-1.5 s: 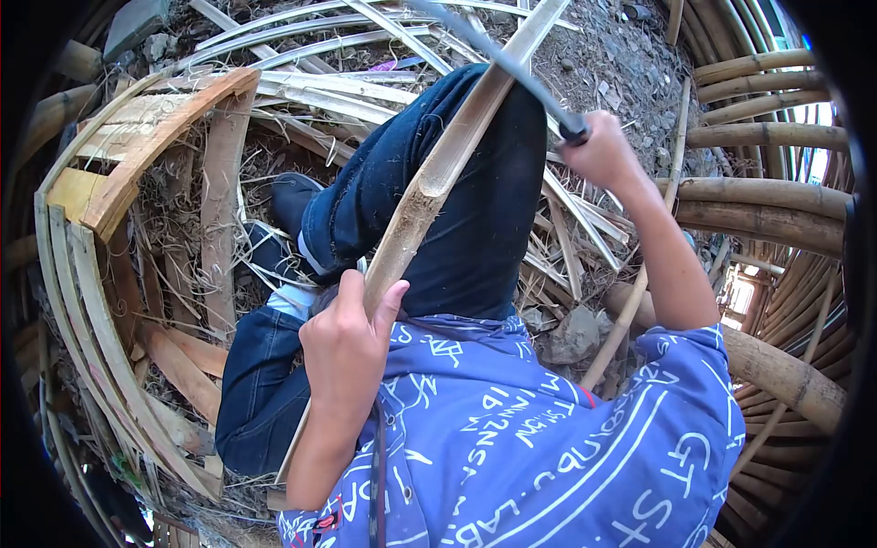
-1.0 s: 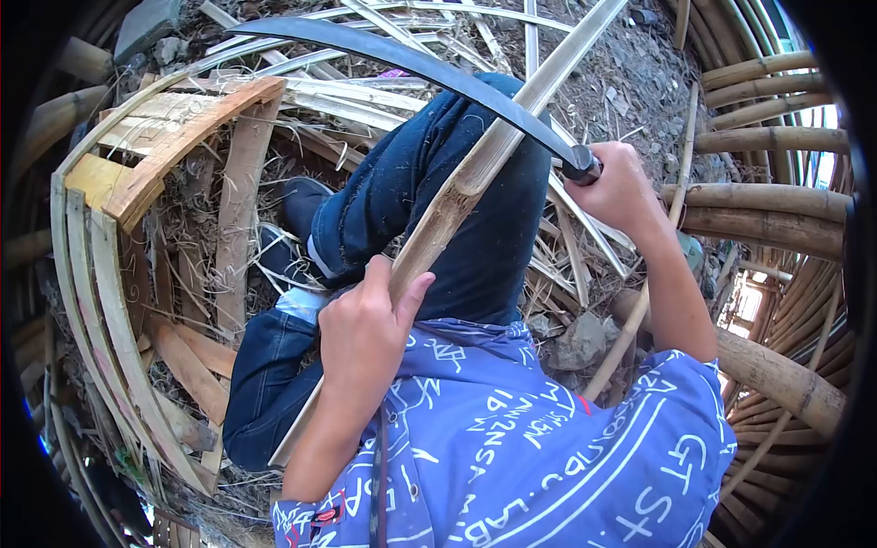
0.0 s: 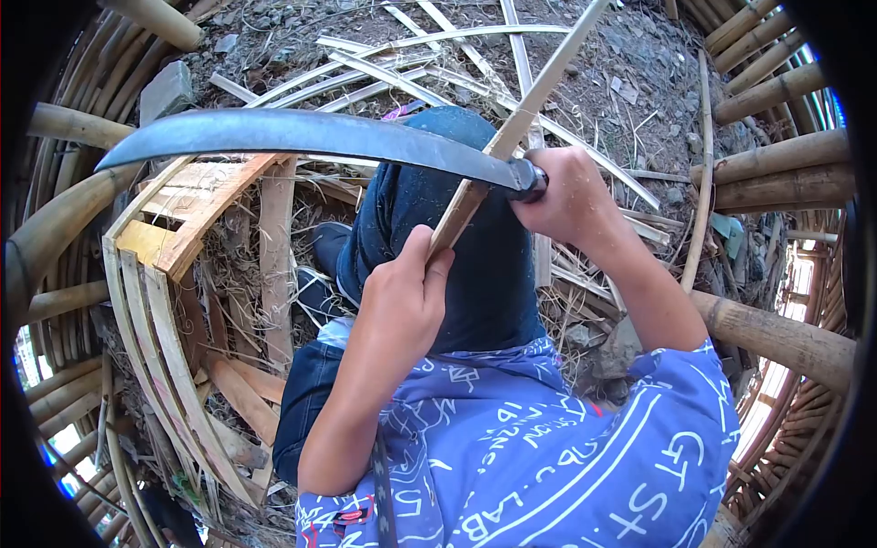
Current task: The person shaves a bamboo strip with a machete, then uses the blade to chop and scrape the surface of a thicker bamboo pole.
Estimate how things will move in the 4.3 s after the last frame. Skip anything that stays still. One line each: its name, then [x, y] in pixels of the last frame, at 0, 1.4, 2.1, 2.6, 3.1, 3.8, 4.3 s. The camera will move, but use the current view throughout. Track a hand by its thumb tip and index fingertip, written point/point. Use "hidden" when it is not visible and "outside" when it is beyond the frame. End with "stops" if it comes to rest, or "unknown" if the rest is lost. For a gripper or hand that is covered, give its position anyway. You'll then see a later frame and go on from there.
machete with dark handle: [349, 136] [359, 119] [413, 28] [584, 63] [338, 83] [593, 17] [370, 24]
long bamboo strip with a node: [473, 189] [482, 177] [484, 173] [469, 212] [474, 176] [465, 190] [452, 173]
left hand: [443, 246]/[430, 251] [447, 244]/[430, 256] [443, 258]/[426, 274] [434, 286]/[418, 295] [427, 257]/[419, 261] [417, 274]/[407, 275] [434, 256]/[403, 268]
right hand: [519, 187]/[531, 180] [533, 166]/[545, 164] [566, 118]/[574, 120] [584, 121]/[591, 131] [528, 166]/[538, 163] [605, 90]/[616, 106] [529, 174]/[541, 173]

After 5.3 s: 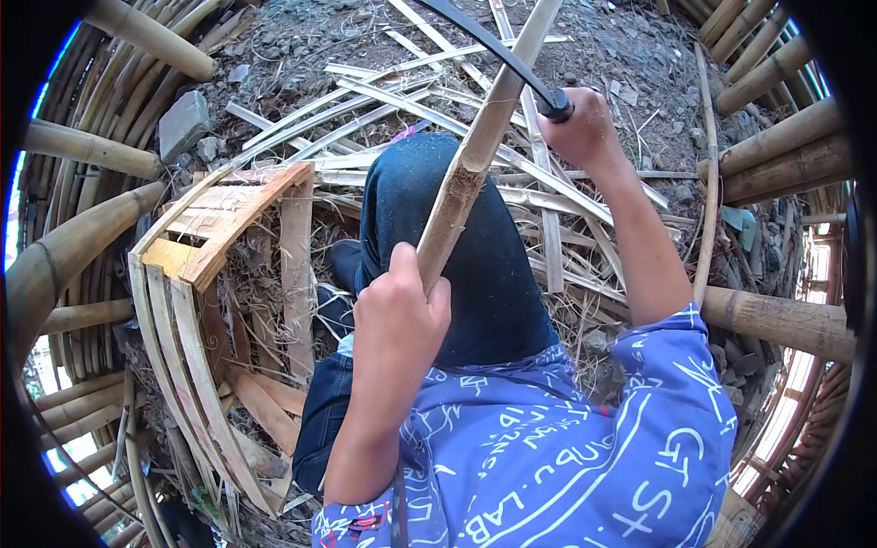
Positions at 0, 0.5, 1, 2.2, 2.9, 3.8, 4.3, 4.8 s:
machete with dark handle: [480, 34] [568, 21] [556, 16] outside [499, 51] hidden outside [523, 170]
long bamboo strip with a node: [465, 181] [444, 223] [405, 248] [350, 244] [449, 130] [467, 8] [281, 87] [463, 247]
left hand: [429, 276]/[413, 274] [414, 312]/[395, 310] [376, 365]/[365, 340] [307, 293]/[254, 292] [377, 145]/[334, 118] [474, 213]/[425, 126] [301, 315]/[307, 337] [386, 418]/[393, 404]
right hand: [545, 108]/[553, 115] [581, 72]/[586, 84] [570, 61]/[576, 68] [619, 89]/[629, 96] [608, 174]/[629, 172] outside [413, 100]/[429, 96] [538, 207]/[546, 203]

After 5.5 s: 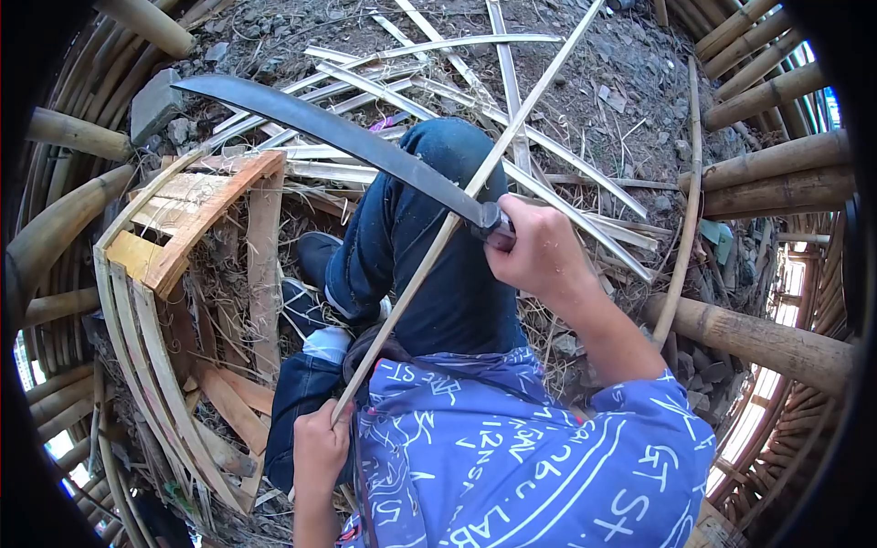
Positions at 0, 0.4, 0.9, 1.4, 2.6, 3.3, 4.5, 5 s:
machete with dark handle: [349, 137] [379, 112] [399, 72] [401, 55] [334, 244] [337, 194] [305, 173] [297, 171]
long bamboo strip with a node: [451, 223] [459, 219] [455, 221] [442, 230] [461, 221] [452, 231] [406, 219] [412, 202]
left hand: [350, 401]/[339, 414] [360, 414]/[351, 431] [366, 416]/[364, 430] [358, 425]/[353, 443] [357, 424]/[354, 438] [368, 421]/[370, 437] [361, 396]/[349, 405] [369, 399]/[357, 409]
right hand: [493, 230]/[509, 223] [525, 185]/[534, 181] [541, 143]/[546, 139] [547, 113]/[559, 109] [508, 253]/[517, 234] [510, 186]/[521, 167] [501, 184]/[514, 169] [489, 157]/[501, 153]

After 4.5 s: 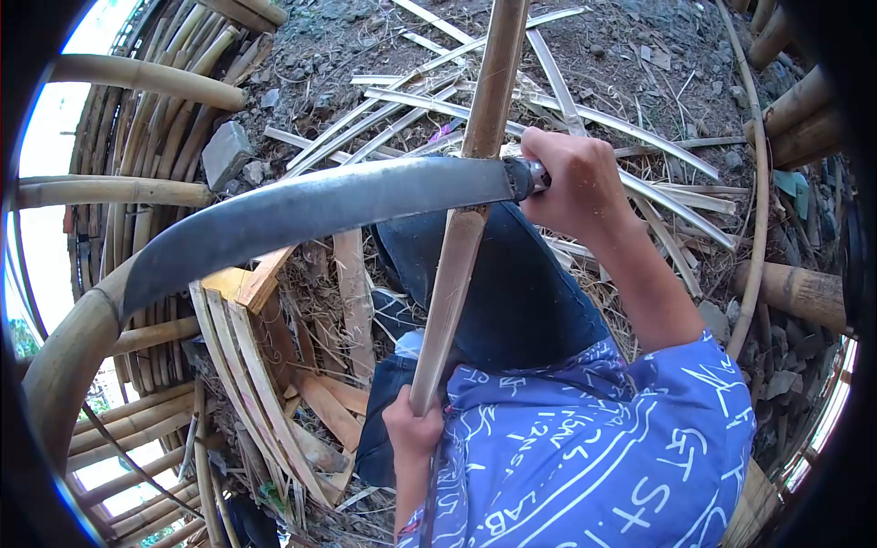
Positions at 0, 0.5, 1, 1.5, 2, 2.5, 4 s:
machete with dark handle: [349, 196] [348, 195] [469, 23] [339, 186] [487, 8] [391, 6] outside
long bamboo strip with a node: [466, 219] [468, 203] [469, 200] [461, 198] [450, 203] [400, 226] [406, 248]
left hand: [436, 389]/[425, 397] [444, 391]/[432, 401] [440, 393]/[428, 396] [443, 400]/[439, 386] [445, 413]/[447, 399] [395, 418]/[393, 416] [341, 473]/[338, 479]
right hand: [530, 171]/[537, 154] [518, 147]/[527, 140] [551, 84]/[557, 85] [512, 124]/[517, 108] [526, 43]/[529, 42] [508, 71]/[517, 76] [539, 42]/[553, 50]

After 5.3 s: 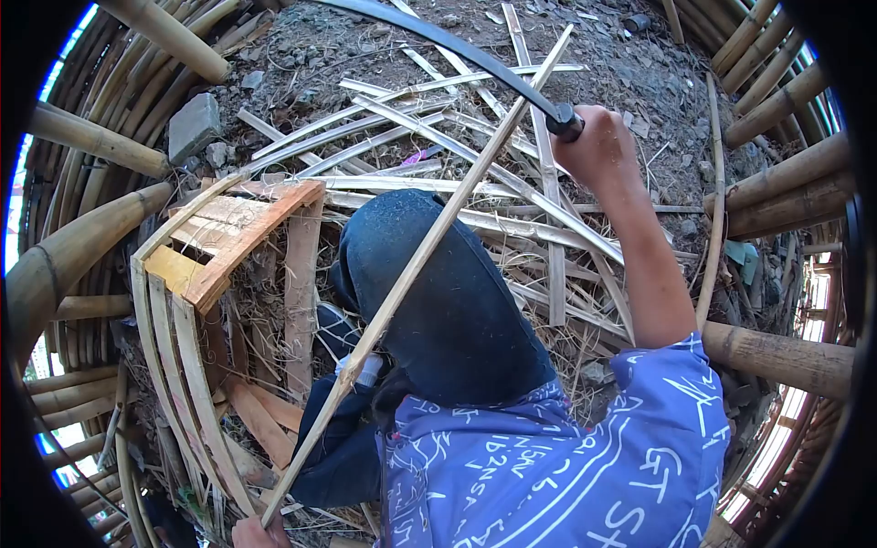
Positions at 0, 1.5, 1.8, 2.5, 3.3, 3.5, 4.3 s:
machete with dark handle: [459, 47] [475, 74] [512, 61] [551, 77] [661, 112] [672, 112] [362, 221]
long bamboo strip with a node: [397, 295] [382, 318] [382, 314] [408, 318] [484, 339] [480, 338] [464, 330]
left hand: [258, 523]/[264, 518] [245, 519]/[249, 524] [246, 519]/[249, 524] [266, 526]/[262, 530] [335, 527]/[327, 529] [343, 527]/[335, 529] [363, 512]/[357, 512]
right hand: [565, 121]/[576, 132] [545, 146]/[553, 151] [558, 125]/[563, 132] [549, 155]/[555, 166] [603, 152]/[605, 159] [603, 169]/[608, 175] [542, 241]/[550, 223]

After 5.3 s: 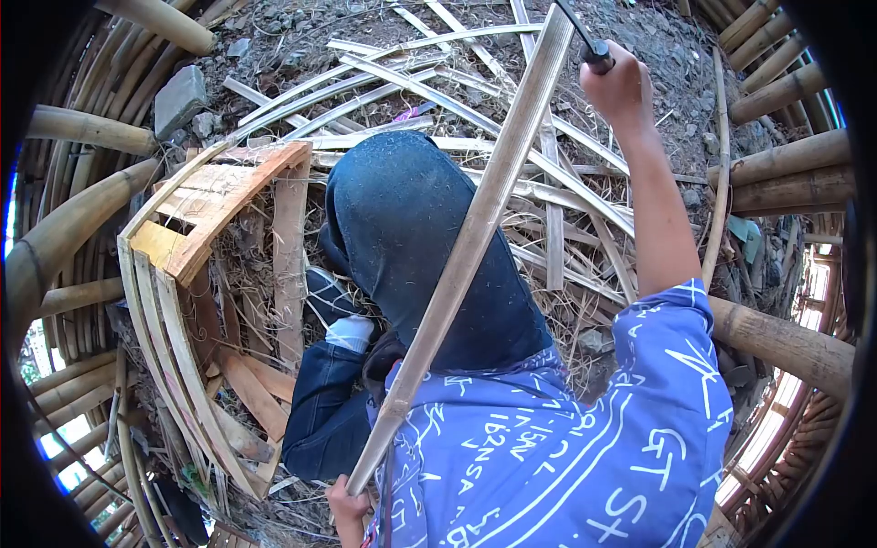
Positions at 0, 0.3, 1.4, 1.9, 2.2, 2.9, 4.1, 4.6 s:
machete with dark handle: [573, 19] [600, 17] [290, 104] [445, 26] [488, 24] [509, 36] [414, 108] [368, 64]
long bamboo strip with a node: [459, 271] [396, 277] [360, 287] [349, 282] [314, 277] [312, 272] [324, 281] [329, 273]
left hand: [358, 482]/[350, 488] [341, 481]/[335, 483] [304, 474]/[298, 485] [300, 479]/[295, 487] [298, 491]/[296, 500] [270, 473]/[264, 480] [265, 489]/[259, 501] [274, 468]/[265, 473]
right hand: [594, 58]/[596, 57] [591, 62]/[596, 69] [487, 121]/[498, 109] [517, 67]/[522, 64] [546, 73]/[553, 72] [506, 150]/[515, 130] [471, 153]/[462, 140] [448, 145]/[461, 115]

